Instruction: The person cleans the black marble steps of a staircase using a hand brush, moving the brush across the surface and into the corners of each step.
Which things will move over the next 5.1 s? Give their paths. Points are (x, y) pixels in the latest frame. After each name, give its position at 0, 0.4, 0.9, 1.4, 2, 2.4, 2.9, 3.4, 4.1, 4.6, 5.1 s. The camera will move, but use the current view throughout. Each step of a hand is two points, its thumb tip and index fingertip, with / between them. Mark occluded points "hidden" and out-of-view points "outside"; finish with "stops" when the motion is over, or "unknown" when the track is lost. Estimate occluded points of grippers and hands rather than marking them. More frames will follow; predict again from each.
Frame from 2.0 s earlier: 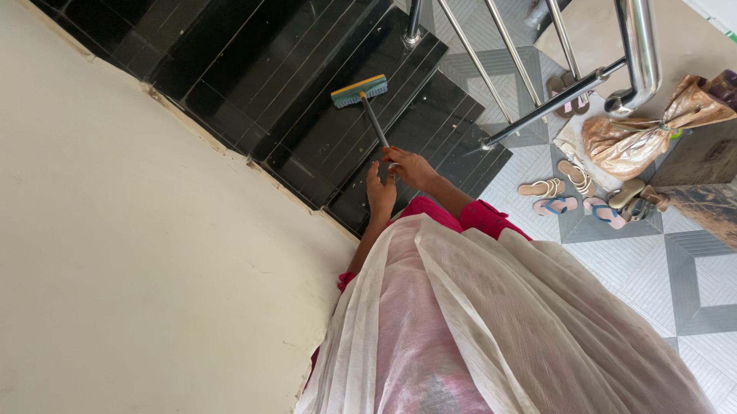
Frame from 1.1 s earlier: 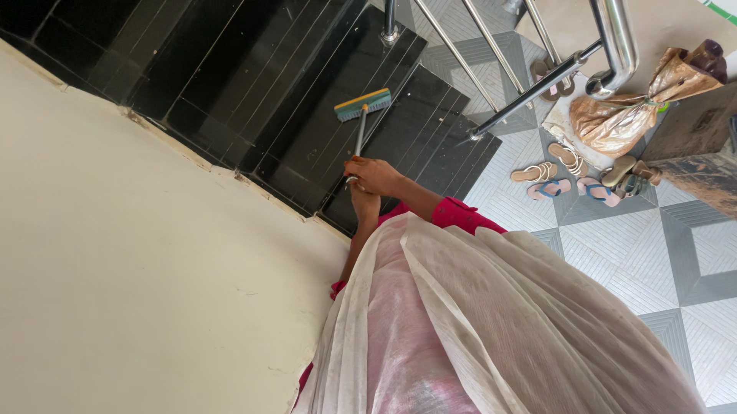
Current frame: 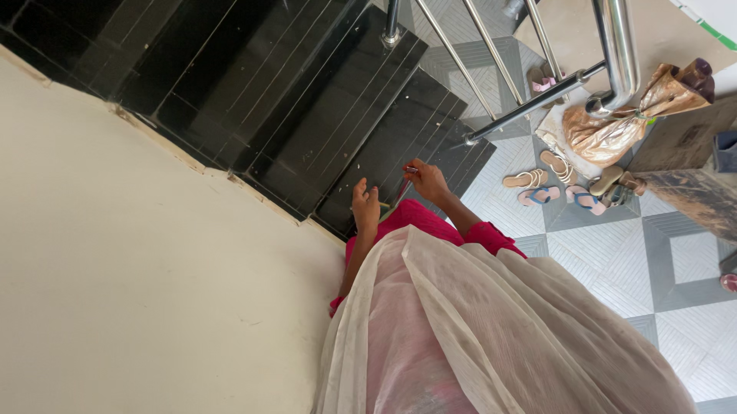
teal and yellow hand brush with metal handle: (389, 208) (377, 157) (319, 140) (355, 136) (372, 142) (371, 148) (404, 125) (446, 66) (374, 64) (345, 120) (342, 120)
left hand: (375, 187)/(365, 177) (374, 184)/(368, 176) (352, 203)/(346, 197) (350, 203)/(345, 195) (332, 204)/(336, 198) (341, 216)/(345, 214) (379, 126)/(390, 114) (478, 331)/(515, 266) outside (413, 210)/(425, 185) (370, 169)/(360, 142)
right hand: (409, 174)/(407, 168) (398, 149)/(396, 140) (364, 178)/(360, 173) (391, 172)/(382, 156) (385, 201)/(380, 187) (384, 199)/(384, 190) (404, 179)/(405, 166) (453, 167)/(451, 154) (392, 169)/(387, 156) (368, 173)/(365, 159) (379, 169)/(373, 159)

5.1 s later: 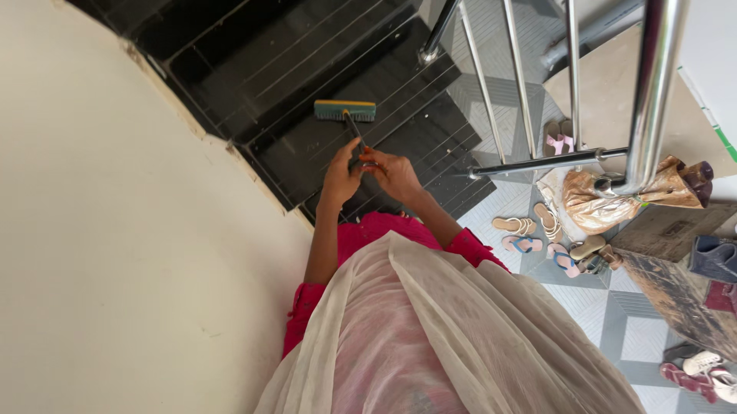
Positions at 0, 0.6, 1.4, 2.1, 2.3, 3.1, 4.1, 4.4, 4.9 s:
teal and yellow hand brush with metal handle: (347, 113) (293, 113) (243, 54) (218, 39) (218, 37) (200, 49) (261, 24) (274, 68) (244, 39)
left hand: (361, 168)/(358, 139) (361, 136)/(359, 119) (327, 146)/(297, 126) (308, 144)/(279, 135) (311, 146)/(282, 135) (300, 150)/(274, 141) (305, 152)/(291, 142) (310, 143)/(293, 133) (311, 155)/(300, 144)
right hand: (369, 170)/(366, 159) (357, 166)/(355, 155) (324, 148)/(314, 135) (274, 126)/(285, 130) (272, 114)/(284, 118) (261, 139)/(275, 139) (286, 113)/(297, 115) (298, 148)/(300, 150) (275, 116)/(279, 111)

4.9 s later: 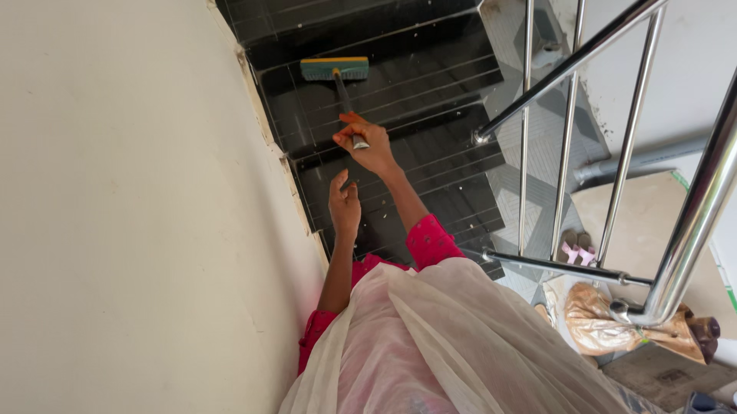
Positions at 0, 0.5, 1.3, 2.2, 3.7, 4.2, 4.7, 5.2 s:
teal and yellow hand brush with metal handle: (336, 72) (308, 109) (330, 108) (338, 125) (332, 102) (316, 109) (324, 123) (331, 98)
left hand: (352, 186)/(345, 173) (365, 183)/(350, 175) (361, 182)/(347, 174) (358, 186)/(344, 174) (368, 186)/(350, 162) (368, 173)/(367, 161) (361, 177)/(358, 165) (340, 182)/(341, 170)
right hand: (336, 143)/(341, 140) (323, 176)/(330, 176) (332, 189)/(330, 184) (334, 192)/(327, 180) (339, 177)/(344, 165) (347, 166)/(346, 152) (342, 168)/(341, 161) (332, 171)/(329, 164)

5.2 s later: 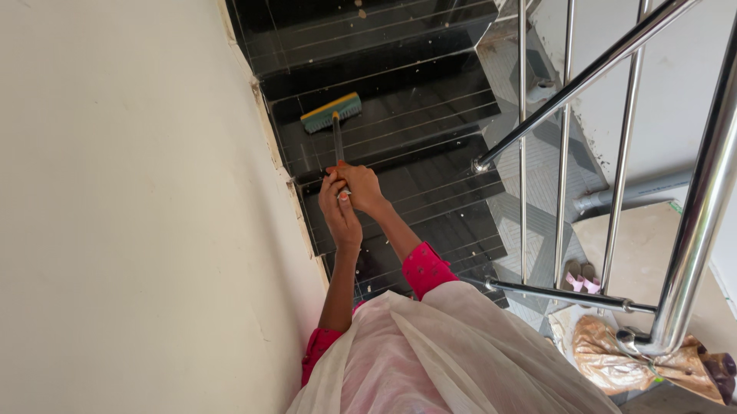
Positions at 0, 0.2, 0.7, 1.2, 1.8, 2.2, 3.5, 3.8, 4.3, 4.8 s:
teal and yellow hand brush with metal handle: (334, 116) (334, 102) (340, 142) (333, 117) (343, 111) (351, 135) (357, 111) (364, 132) (361, 100) (359, 138)
left hand: (343, 193)/(345, 183) (353, 191)/(348, 180) (357, 189)/(357, 180) (363, 194)/(360, 182) (361, 188)/(360, 176) (374, 192)/(368, 180) (373, 197)/(365, 183) (382, 198)/(370, 184) (383, 199)/(373, 184) (389, 198)/(375, 182)
right hand: (336, 185)/(333, 179) (342, 183)/(337, 176) (343, 183)/(343, 177) (346, 185)/(343, 177) (351, 181)/(348, 173) (357, 186)/(354, 170) (359, 189)/(354, 180) (362, 194)/(358, 181) (366, 187)/(363, 183) (362, 189)/(362, 173)

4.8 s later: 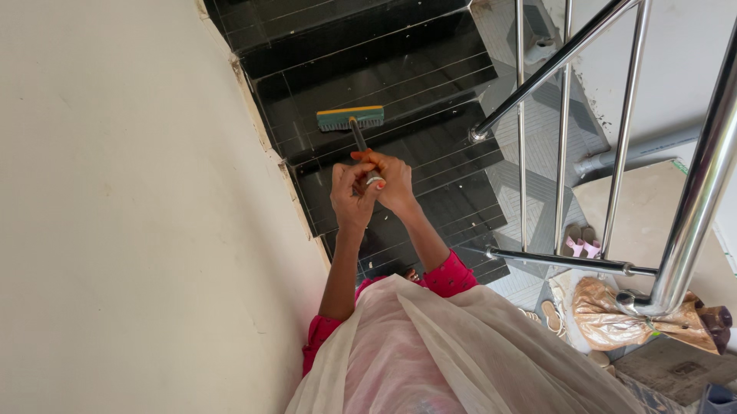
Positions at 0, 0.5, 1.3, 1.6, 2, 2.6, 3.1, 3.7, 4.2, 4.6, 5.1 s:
teal and yellow hand brush with metal handle: (351, 121) (328, 90) (286, 96) (292, 133) (285, 88) (312, 118) (336, 123) (370, 173) (369, 190) (370, 144) (354, 178)
left hand: (386, 183)/(370, 166) outside/(473, 398) outside outside outside outside (419, 208)/(421, 195) (358, 171)/(358, 161) (394, 189)/(390, 174) (398, 232)/(397, 207) (401, 229)/(398, 200)
right hand: (357, 175)/(356, 157) (358, 175)/(364, 174) (335, 171)/(339, 169) (334, 211)/(334, 210) (331, 180)/(329, 178) (343, 207)/(340, 206) (358, 203)/(360, 186) (396, 188)/(402, 185) (388, 205)/(390, 200) (381, 218)/(383, 209) (376, 213)/(379, 207)

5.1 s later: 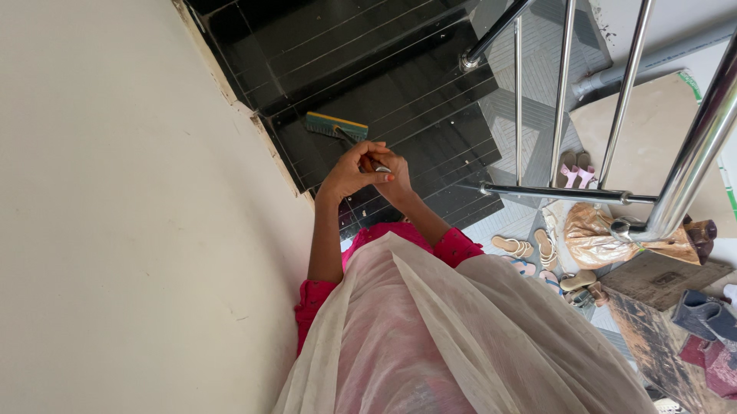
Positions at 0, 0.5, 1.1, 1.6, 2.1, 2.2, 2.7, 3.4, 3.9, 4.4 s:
teal and yellow hand brush with metal handle: (336, 130) (344, 143) (303, 132) (346, 118) (458, 65) (460, 62) (406, 88) (351, 161) (450, 113) (498, 87)
left hand: (391, 182)/(385, 151) (385, 189)/(378, 157) (371, 202)/(362, 171) (376, 185)/(365, 149) (371, 182)/(357, 159) (372, 182)/(358, 160) (371, 179)/(361, 160) stops
right hand: (364, 167)/(366, 160) (361, 179)/(360, 171) (344, 188)/(345, 175) (379, 149)/(380, 143) (422, 124)/(427, 125) (426, 119)/(431, 119) (388, 152)/(386, 146) (395, 156)/(394, 155) (460, 130)/(462, 126) (457, 155)/(462, 151)

